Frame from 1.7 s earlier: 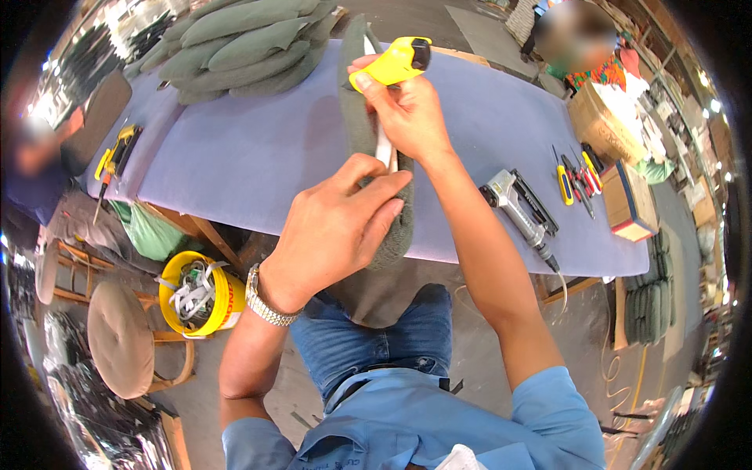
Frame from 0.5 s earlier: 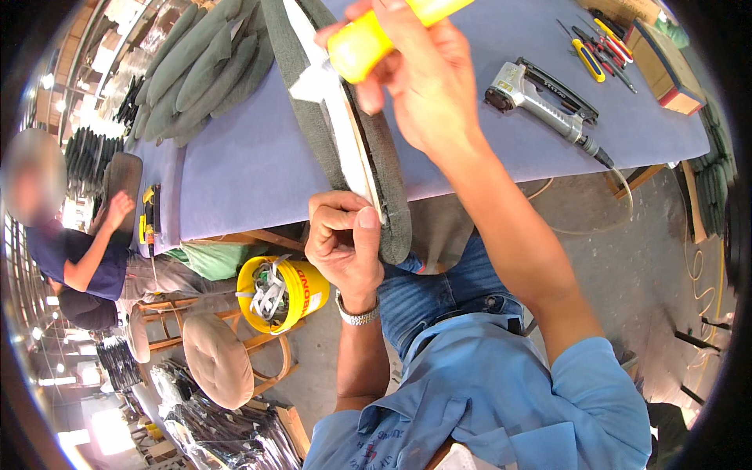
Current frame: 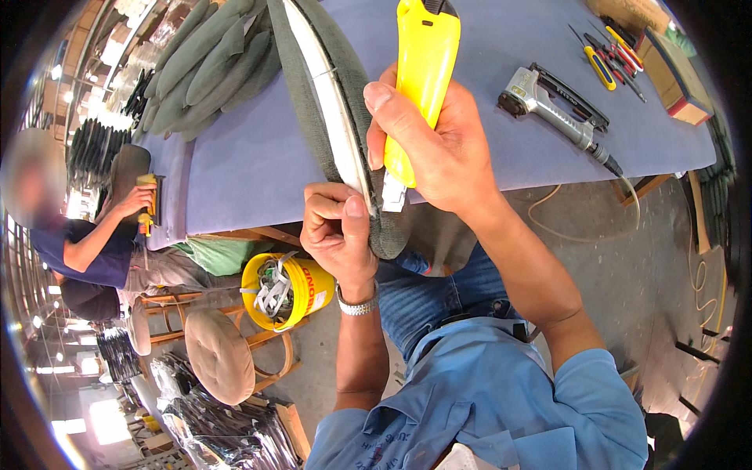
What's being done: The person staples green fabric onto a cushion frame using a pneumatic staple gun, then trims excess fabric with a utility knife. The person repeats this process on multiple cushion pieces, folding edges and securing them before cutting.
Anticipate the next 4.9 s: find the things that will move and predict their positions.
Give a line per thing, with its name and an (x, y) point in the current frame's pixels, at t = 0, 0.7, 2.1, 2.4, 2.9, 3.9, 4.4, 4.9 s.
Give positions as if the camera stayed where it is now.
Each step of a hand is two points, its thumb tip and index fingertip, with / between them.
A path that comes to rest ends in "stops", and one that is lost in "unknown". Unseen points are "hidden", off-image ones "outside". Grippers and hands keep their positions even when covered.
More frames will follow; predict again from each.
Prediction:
yellow utility knife: (418, 88) (400, 105) (455, 100) (444, 102) (413, 95) (423, 95) (430, 92) (432, 90)
green fabric-covered cushion: (333, 112) (346, 109) (344, 97) (328, 104) (347, 96) (358, 97) (368, 94) (368, 90)
left hand: (358, 198)/(350, 217) (374, 196)/(366, 212) (344, 190)/(343, 215) (330, 195)/(329, 216) (361, 188)/(353, 210) (377, 189)/(368, 211) (389, 187)/(377, 206) (383, 185)/(368, 182)
right hand: (366, 92)/(371, 111) (360, 110)/(370, 132) (415, 88)/(404, 111) (400, 95)/(392, 119) (368, 103)/(376, 118) (387, 89)/(388, 116) (399, 84)/(399, 113) (398, 80)/(394, 98)

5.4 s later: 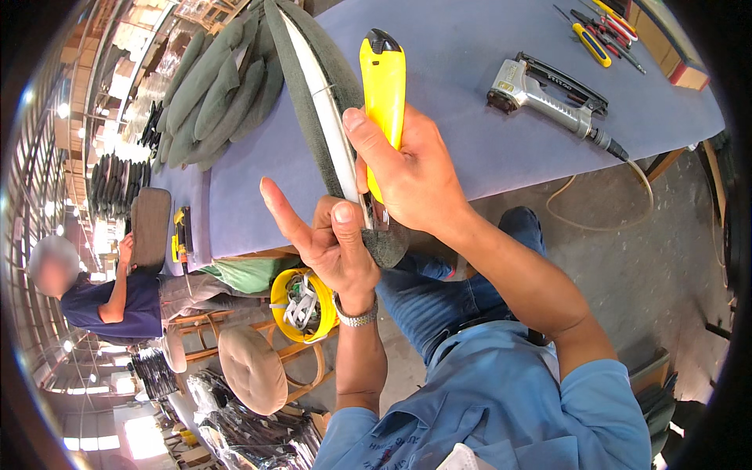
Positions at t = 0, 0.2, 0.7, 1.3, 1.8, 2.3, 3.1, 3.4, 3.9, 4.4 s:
yellow utility knife: (383, 115) (379, 115) (393, 116) (412, 83) (553, 31) (556, 49) stops
green fabric-covered cushion: (327, 120) (326, 119) (326, 121) (343, 94) (329, 79) (338, 142) (323, 161) (350, 144) (359, 138) (361, 136)
left hand: (341, 204)/(256, 187) (340, 202)/(256, 187) (339, 202)/(262, 182) (406, 205)/(328, 161) (332, 184)/(277, 115) (301, 243)/(285, 215) (305, 223)/(281, 211) (290, 228)/(278, 215) (285, 224)/(275, 214) (282, 227)/(273, 223)
right hand: (345, 111)/(349, 136) (341, 116)/(349, 136) (355, 107)/(357, 126) (393, 58)/(387, 89) (546, 37)/(569, 42) (366, 165)/(344, 136) (303, 209)/(290, 206) (291, 217)/(285, 208) (285, 214)/(280, 207) (280, 223)/(276, 212)

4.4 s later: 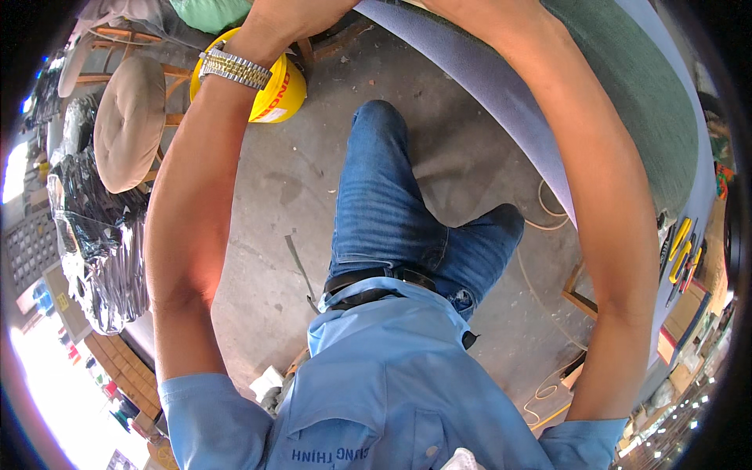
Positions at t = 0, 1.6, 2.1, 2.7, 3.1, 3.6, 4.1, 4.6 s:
green fabric-covered cushion: (617, 76) (575, 32) (581, 34) (591, 61) (588, 46) (571, 30) stops
left hand: outside (397, 4)/outside outside outside outside outside outside outside

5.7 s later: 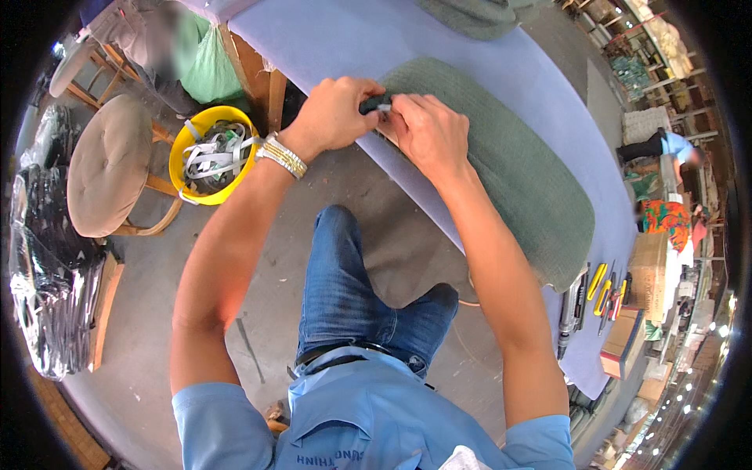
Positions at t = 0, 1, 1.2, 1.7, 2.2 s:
green fabric-covered cushion: (505, 164) (496, 166) (490, 160) (475, 162) (466, 161)
left hand: (377, 116)/(377, 92) (372, 86)/(384, 87) (383, 82)/(385, 86) (393, 115)/(376, 80) (498, 219)/(506, 169)
right hand: (394, 113)/(402, 114) (413, 124)/(410, 110) (438, 170)/(434, 156) (508, 168)/(528, 146) (530, 140)/(542, 132)

